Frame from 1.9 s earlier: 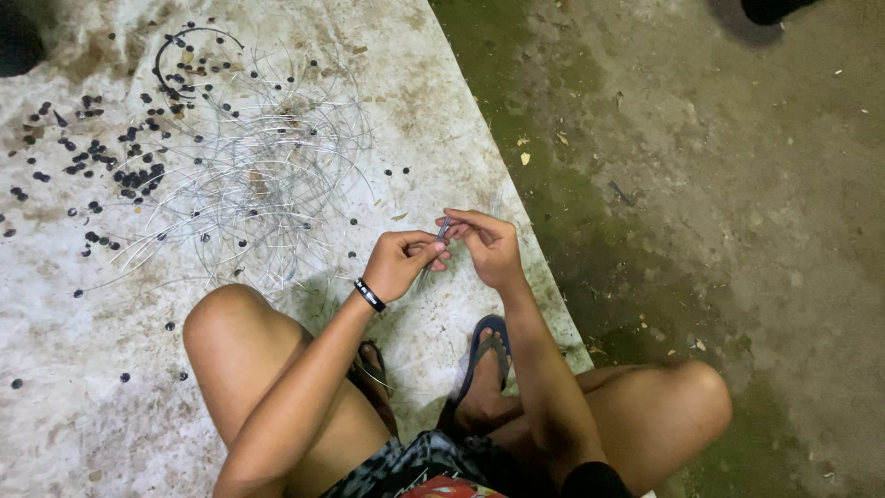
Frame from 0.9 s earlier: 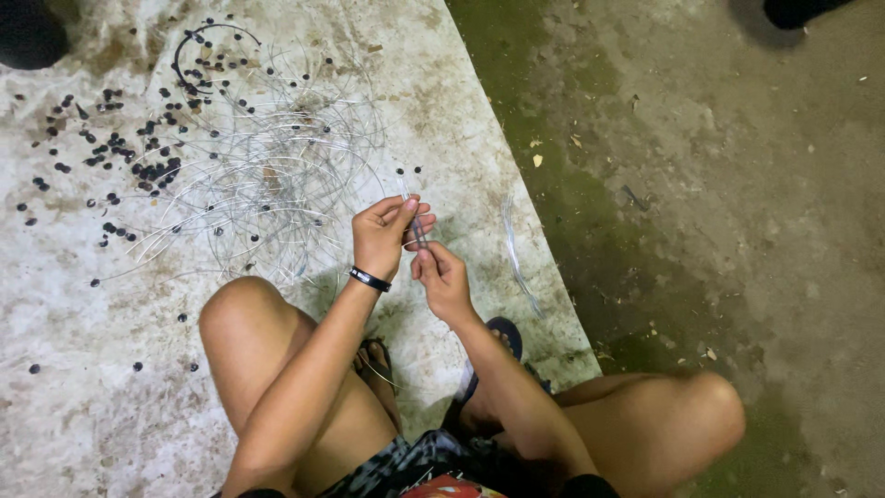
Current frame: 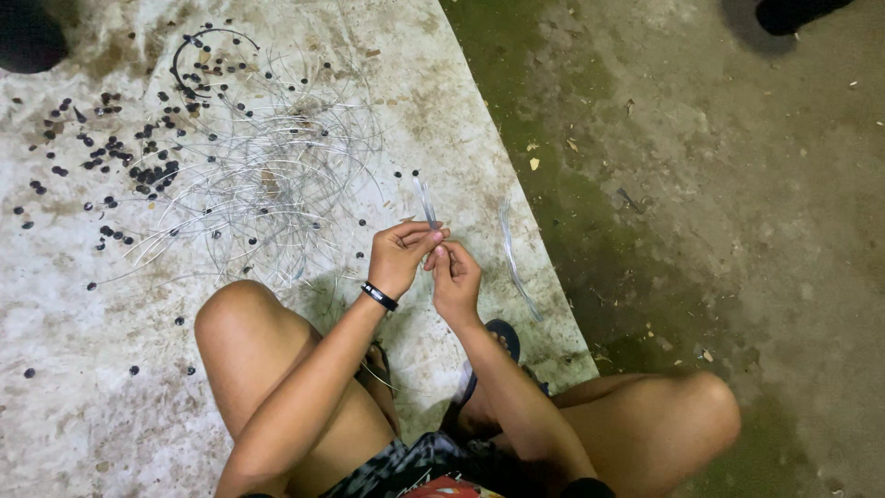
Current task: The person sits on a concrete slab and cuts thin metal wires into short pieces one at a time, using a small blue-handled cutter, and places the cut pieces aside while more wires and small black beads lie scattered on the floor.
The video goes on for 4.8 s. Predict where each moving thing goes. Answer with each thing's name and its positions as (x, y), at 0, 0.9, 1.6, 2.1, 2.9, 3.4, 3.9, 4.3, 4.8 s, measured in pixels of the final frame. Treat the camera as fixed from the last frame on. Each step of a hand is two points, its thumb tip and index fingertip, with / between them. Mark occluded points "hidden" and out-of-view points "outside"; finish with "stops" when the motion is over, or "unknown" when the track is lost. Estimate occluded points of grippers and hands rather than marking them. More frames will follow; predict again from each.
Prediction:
bundle of thin silver wires: (434, 230) (455, 251) (454, 251) (447, 248) (439, 247) stops
left hand: (437, 236)/(438, 228) (453, 258)/(459, 256) (455, 256)/(459, 254) (450, 249)/(455, 245) (445, 242)/(450, 237) (445, 243)/(449, 238) (442, 243)/(447, 239) (443, 239)/(448, 238) (443, 247)/(447, 242)
right hand: (439, 248)/(429, 253) (472, 223)/(459, 202) (472, 225)/(463, 209) (468, 230)/(458, 212) (457, 236)/(445, 215) (449, 233)/(444, 232) stops

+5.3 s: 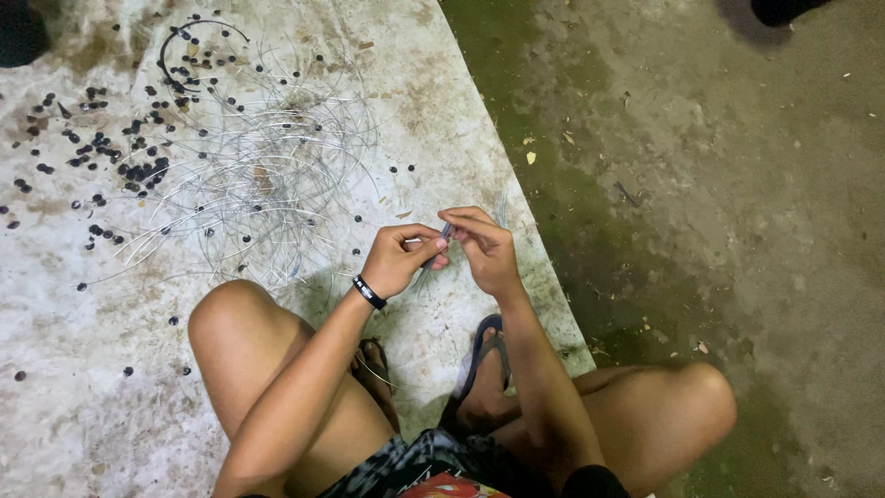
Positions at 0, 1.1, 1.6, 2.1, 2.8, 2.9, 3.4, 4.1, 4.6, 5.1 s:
bundle of thin silver wires: (438, 249) (426, 251) (427, 253) (413, 235) (421, 239) (419, 238) (357, 212) (372, 218) stops
left hand: (441, 243)/(445, 242) (436, 238)/(439, 235) (435, 240)/(439, 238) (413, 215)/(415, 214) (420, 220)/(423, 210) (419, 220)/(423, 214) (354, 194)/(359, 189) (372, 201)/(377, 199) stops
right hand: (459, 235)/(444, 217) (458, 240)/(444, 222) (454, 245)/(440, 225) (418, 253)/(415, 244) (424, 248)/(419, 241) (423, 247)/(417, 241) (353, 333)/(360, 325) (409, 245)/(406, 238) (393, 236)/(392, 225) (385, 240)/(382, 227)

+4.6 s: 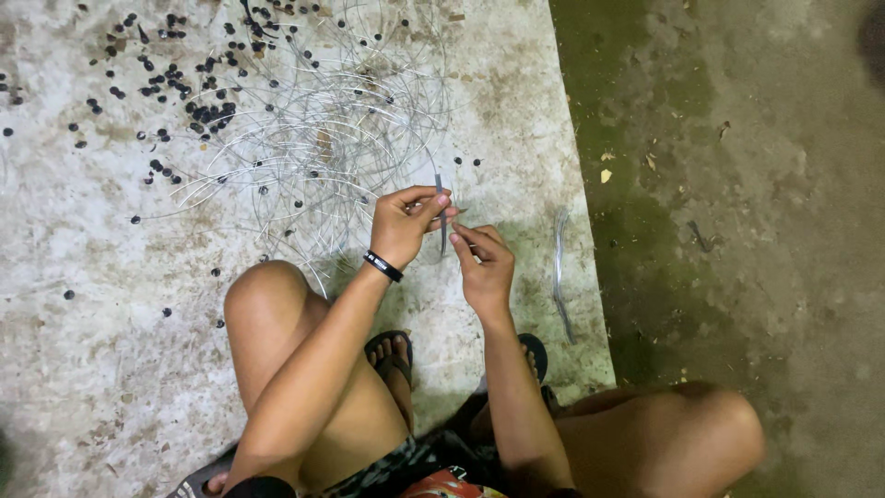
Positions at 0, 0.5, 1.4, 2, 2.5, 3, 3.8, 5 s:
bundle of thin silver wires: (442, 216) (440, 217) (381, 194) (368, 179) (391, 192) (441, 223) (450, 226) (490, 252)
left hand: (442, 199)/(447, 195) (441, 199)/(446, 195) (376, 165)/(381, 163) (361, 155)/(366, 151) (388, 163)/(391, 160) (428, 180)/(431, 181) (449, 189)/(455, 188) (500, 245)/(504, 244)
right hand: (453, 237)/(454, 226) (444, 239)/(444, 225) (408, 209)/(414, 205) (399, 211)/(403, 208) (470, 231)/(471, 233) (468, 250)/(464, 249) (486, 258)/(484, 245) (508, 237)/(509, 213)

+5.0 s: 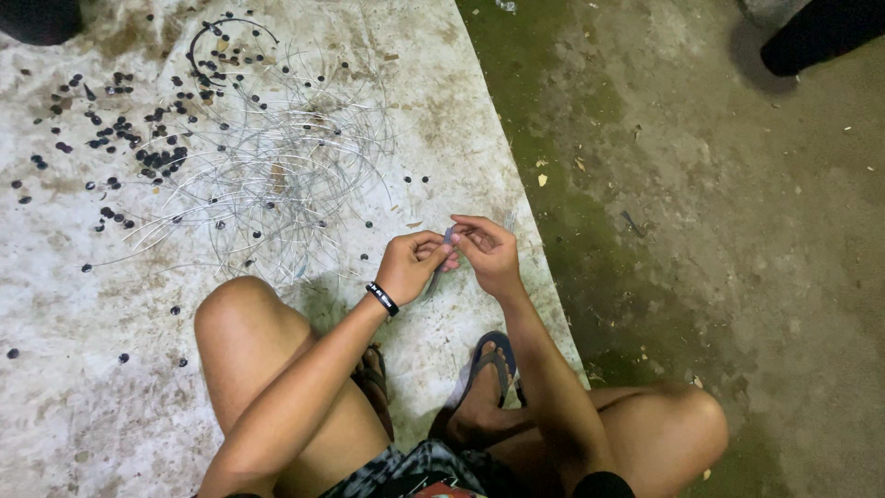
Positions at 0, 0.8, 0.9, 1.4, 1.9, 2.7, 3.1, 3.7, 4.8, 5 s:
bundle of thin silver wires: (441, 256) (439, 255) (438, 254) (439, 254) (440, 252) (442, 250) (441, 251) (415, 237) (285, 200) (284, 196)
left hand: (448, 247)/(453, 248) (446, 247)/(451, 243) (445, 247)/(451, 242) (444, 246)/(449, 245) (443, 245)/(449, 244) (443, 245)/(450, 245) (442, 247)/(447, 247) (416, 220)/(420, 221) (273, 177)/(284, 174) (268, 173)/(278, 170)
right hand: (455, 239)/(453, 218) (451, 238)/(449, 222) (452, 238)/(447, 222) (448, 235)/(440, 233) (458, 242)/(446, 225) (463, 239)/(455, 228) (459, 240)/(446, 228) (415, 259)/(413, 253) (331, 233)/(334, 228) (313, 247)/(320, 239)

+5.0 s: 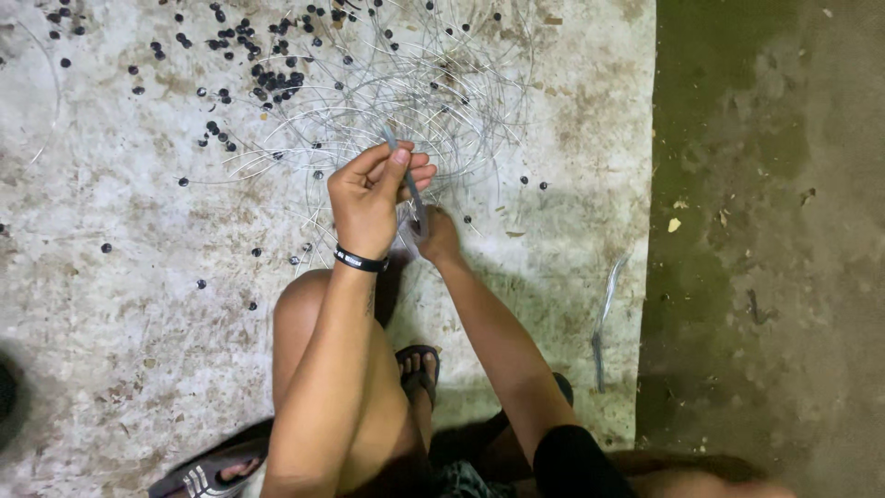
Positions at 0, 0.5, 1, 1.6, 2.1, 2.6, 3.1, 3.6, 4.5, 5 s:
bundle of thin silver wires: (411, 183) (418, 180) (432, 196) (505, 255) (511, 260) (530, 285) (553, 309) (556, 296) stops
left hand: (402, 153)/(412, 148) (410, 150)/(420, 146) (429, 153)/(438, 150) (513, 210)/(516, 212) (518, 211)/(523, 213) (551, 271)/(552, 270) (569, 303)/(568, 304) (566, 289)/(568, 290) stops
right hand: (406, 217)/(416, 209) (427, 217)/(428, 208) (485, 261)/(484, 258) (555, 295)/(546, 300) (533, 316)/(526, 322) (584, 286)/(592, 256) (629, 267)/(643, 239) (585, 279)/(590, 253) (579, 288)/(587, 261) (581, 284)/(575, 267)

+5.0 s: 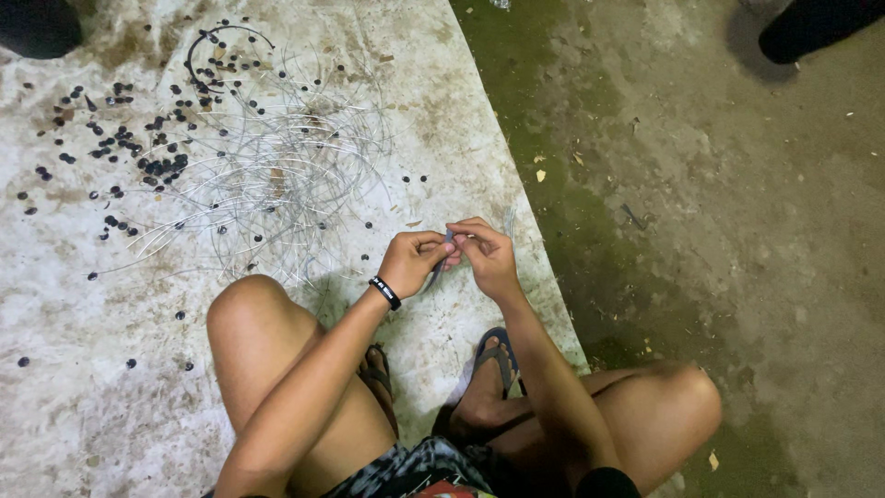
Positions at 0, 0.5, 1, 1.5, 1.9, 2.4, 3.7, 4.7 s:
bundle of thin silver wires: (442, 257) (417, 235) (413, 246) (407, 248) (408, 263) (377, 264) (407, 279) (403, 256)
left hand: (449, 247)/(454, 247) (407, 206)/(412, 207) (398, 209)/(416, 208) (392, 207)/(403, 220) (382, 200)/(396, 216) (318, 175)/(319, 182) (382, 195)/(392, 212) (380, 186)/(392, 204)
right hand: (457, 237)/(448, 226) (430, 259)/(418, 267) (424, 264)/(418, 271) (416, 273)/(411, 279) (411, 276)/(406, 283) (410, 305)/(415, 317) (420, 292)/(410, 303) (405, 261)/(408, 267)

